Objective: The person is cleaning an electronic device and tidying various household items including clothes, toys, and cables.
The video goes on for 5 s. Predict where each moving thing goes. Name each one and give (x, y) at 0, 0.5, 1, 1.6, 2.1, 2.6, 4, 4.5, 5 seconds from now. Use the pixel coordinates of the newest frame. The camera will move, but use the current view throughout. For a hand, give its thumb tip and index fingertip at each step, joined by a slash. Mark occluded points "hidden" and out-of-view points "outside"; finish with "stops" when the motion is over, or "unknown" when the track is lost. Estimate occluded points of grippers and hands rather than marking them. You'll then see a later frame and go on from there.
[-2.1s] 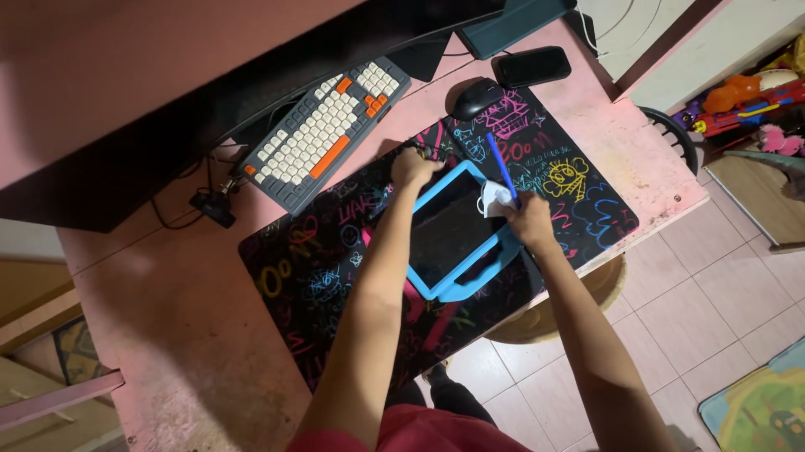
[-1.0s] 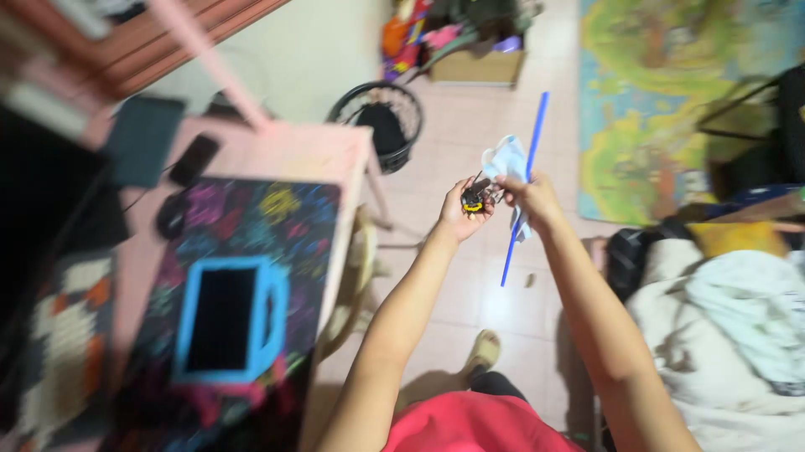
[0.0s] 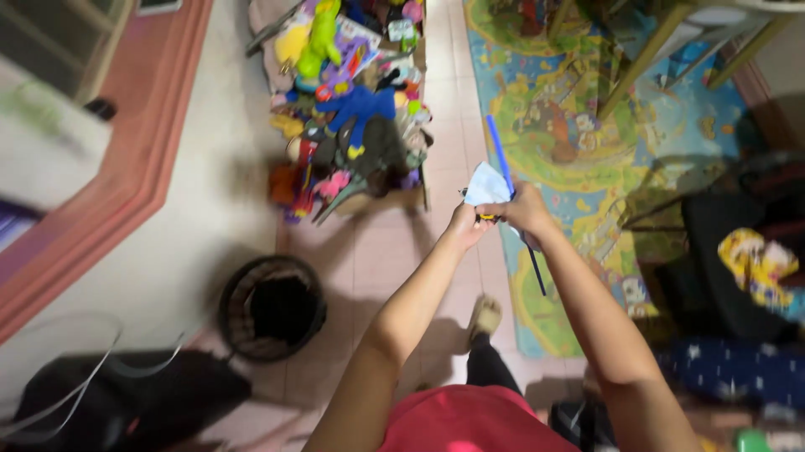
blue plastic stick: (516, 203) (509, 34) outside outside outside outside outside outside outside
light blue face mask: (488, 186) (487, 22) outside outside outside outside outside outside outside
small black and yellow toy: (485, 216) (482, 50) outside outside outside outside hidden hidden outside
left hand: (478, 187)/(492, 187) (456, 32)/(486, 38) outside outside outside outside outside outside outside/(379, 1)
right hand: (477, 210)/(488, 188) (487, 37)/(487, 37) outside outside outside outside outside outside outside

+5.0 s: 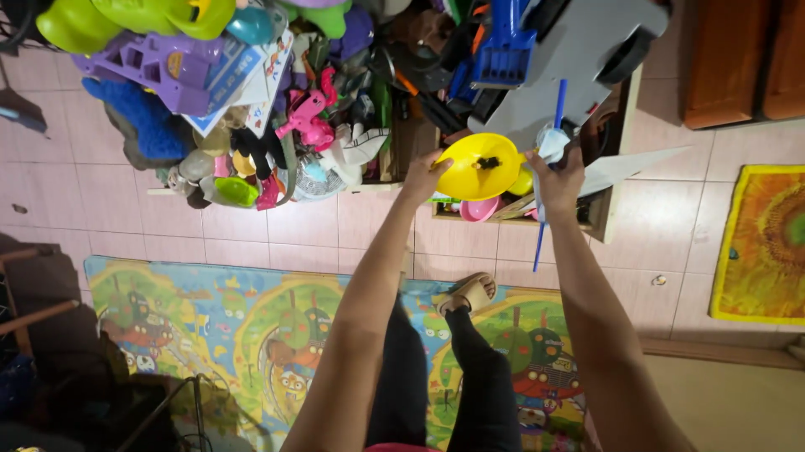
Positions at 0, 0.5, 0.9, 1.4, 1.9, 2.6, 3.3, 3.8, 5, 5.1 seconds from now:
blue plastic stick: (550, 173) (515, 219) (514, 210) (504, 203) (509, 221) (585, 309) outside outside outside outside
light blue face mask: (551, 147) (511, 196) (516, 193) (507, 186) (516, 197) (609, 276) outside outside outside outside
small black and yellow toy: (488, 162) (466, 189) (495, 180) hidden hidden hidden hidden hidden hidden hidden
yellow funnel toy with red wheel: (479, 167) (464, 192) (490, 177) (482, 165) (476, 171) stops
left hand: (451, 160)/(445, 151) (446, 181)/(442, 170) (476, 158)/(476, 151) (463, 137)/(460, 136) (471, 153)/(472, 131) (607, 298)/(609, 285) outside outside outside outside
right hand: (529, 151)/(547, 144) (501, 202)/(513, 204) (506, 190)/(509, 191) (504, 178)/(506, 185) (512, 201)/(515, 200) (610, 293)/(596, 278) outside outside outside outside

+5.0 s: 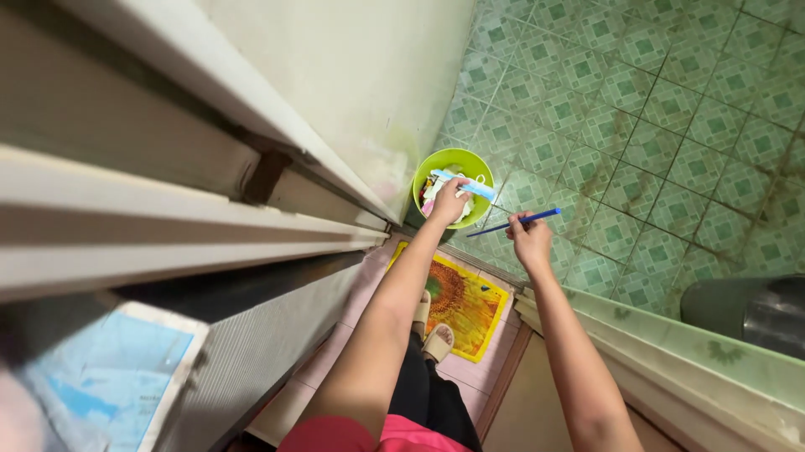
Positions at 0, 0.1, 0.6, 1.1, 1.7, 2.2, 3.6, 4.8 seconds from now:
blue plastic stick: (516, 222) (511, 217) (451, 212) (255, 399) outside outside hidden hidden
left hand: (471, 192)/(468, 178) (469, 193)/(460, 167) (429, 220)/(420, 192) (296, 364)/(277, 345) outside outside outside outside
right hand: (512, 215)/(511, 217) (507, 210)/(508, 213) (441, 212)/(445, 213) (249, 409)/(251, 402) outside outside outside outside

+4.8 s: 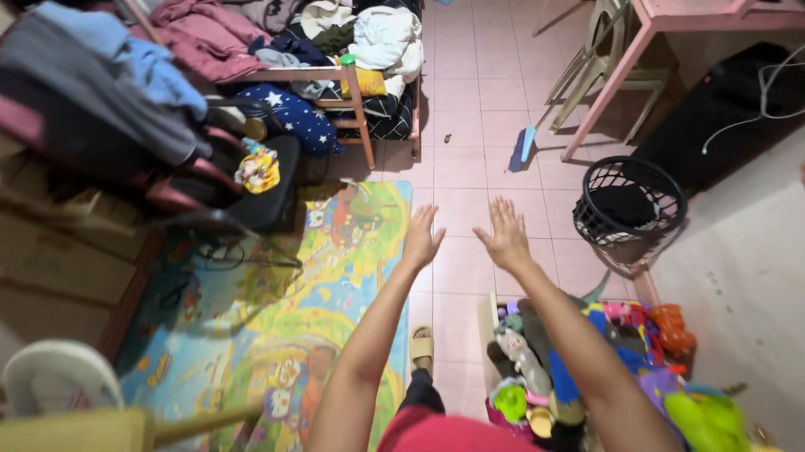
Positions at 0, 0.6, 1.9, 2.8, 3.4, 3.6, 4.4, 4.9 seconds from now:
tablet in blue case: hidden outside outside outside outside outside (670, 25) (659, 59)
left hand: (445, 229)/(436, 205) (469, 63)/(464, 45) outside outside outside outside outside (653, 8)/(654, 16)
right hand: (472, 228)/(494, 198) (497, 66)/(514, 45) outside outside outside outside outside/(690, 11) (691, 27)/(708, 26)

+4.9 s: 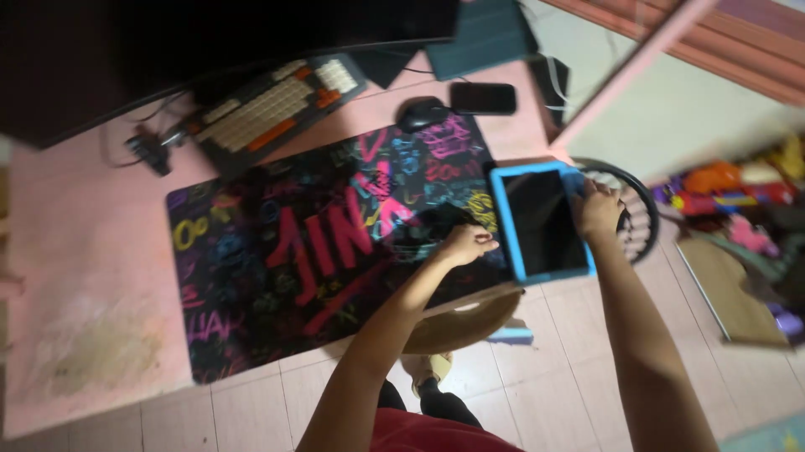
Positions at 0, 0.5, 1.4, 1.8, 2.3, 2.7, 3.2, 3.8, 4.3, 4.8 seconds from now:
grey, white and orange keyboard: (277, 112) (277, 112) (277, 117) (301, 173) (323, 240) (332, 235) (310, 234) (317, 235) stops
black computer mouse: (421, 113) (421, 113) (421, 113) (421, 113) (421, 113) (421, 113) (421, 113) (421, 113) (448, 113) (422, 177)
left hand: (498, 244)/(491, 238) (310, 198)/(300, 190) (223, 153)/(210, 143) (235, 186)/(223, 188) (242, 258)/(234, 256) (202, 265)/(181, 275) (198, 254)/(201, 257) (282, 209)/(261, 191) (421, 195)/(406, 170) (409, 189)/(405, 174)
right hand: (572, 196)/(586, 176) (390, 156)/(394, 136) (369, 82)/(374, 77) (404, 152)/(415, 159) (412, 216)/(428, 202) (410, 215)/(436, 212) (393, 214)/(420, 210) (429, 202)/(443, 194) (445, 134)/(458, 97) (424, 200)/(416, 167)

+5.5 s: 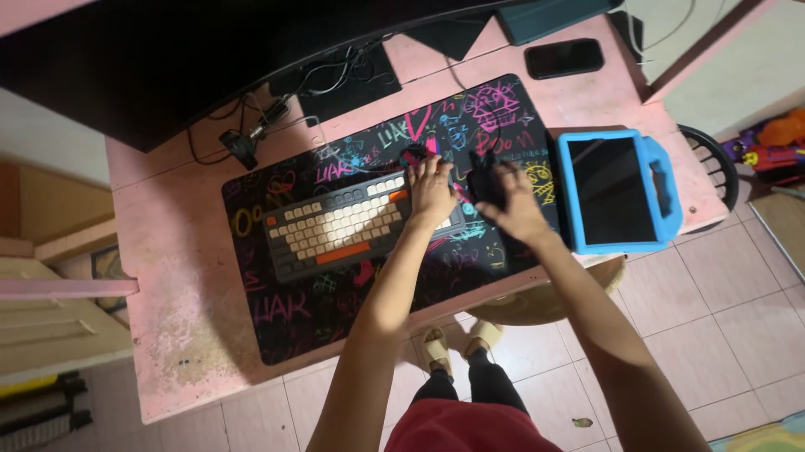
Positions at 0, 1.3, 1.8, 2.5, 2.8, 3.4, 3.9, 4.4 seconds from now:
tablet in blue case: (616, 191) (606, 191) (602, 195) (683, 183) outside outside outside outside
black smartphone: (563, 58) (550, 87) (652, 152) (770, 182) outside outside outside outside
left hand: (454, 190)/(451, 165) (550, 137)/(545, 138) (556, 176)/(536, 175) (631, 158)/(616, 152) (760, 161)/(744, 155) outside outside outside
right hand: (477, 208)/(496, 164) (562, 116)/(574, 64) (641, 171)/(658, 171) (766, 197)/(755, 193) outside outside outside outside

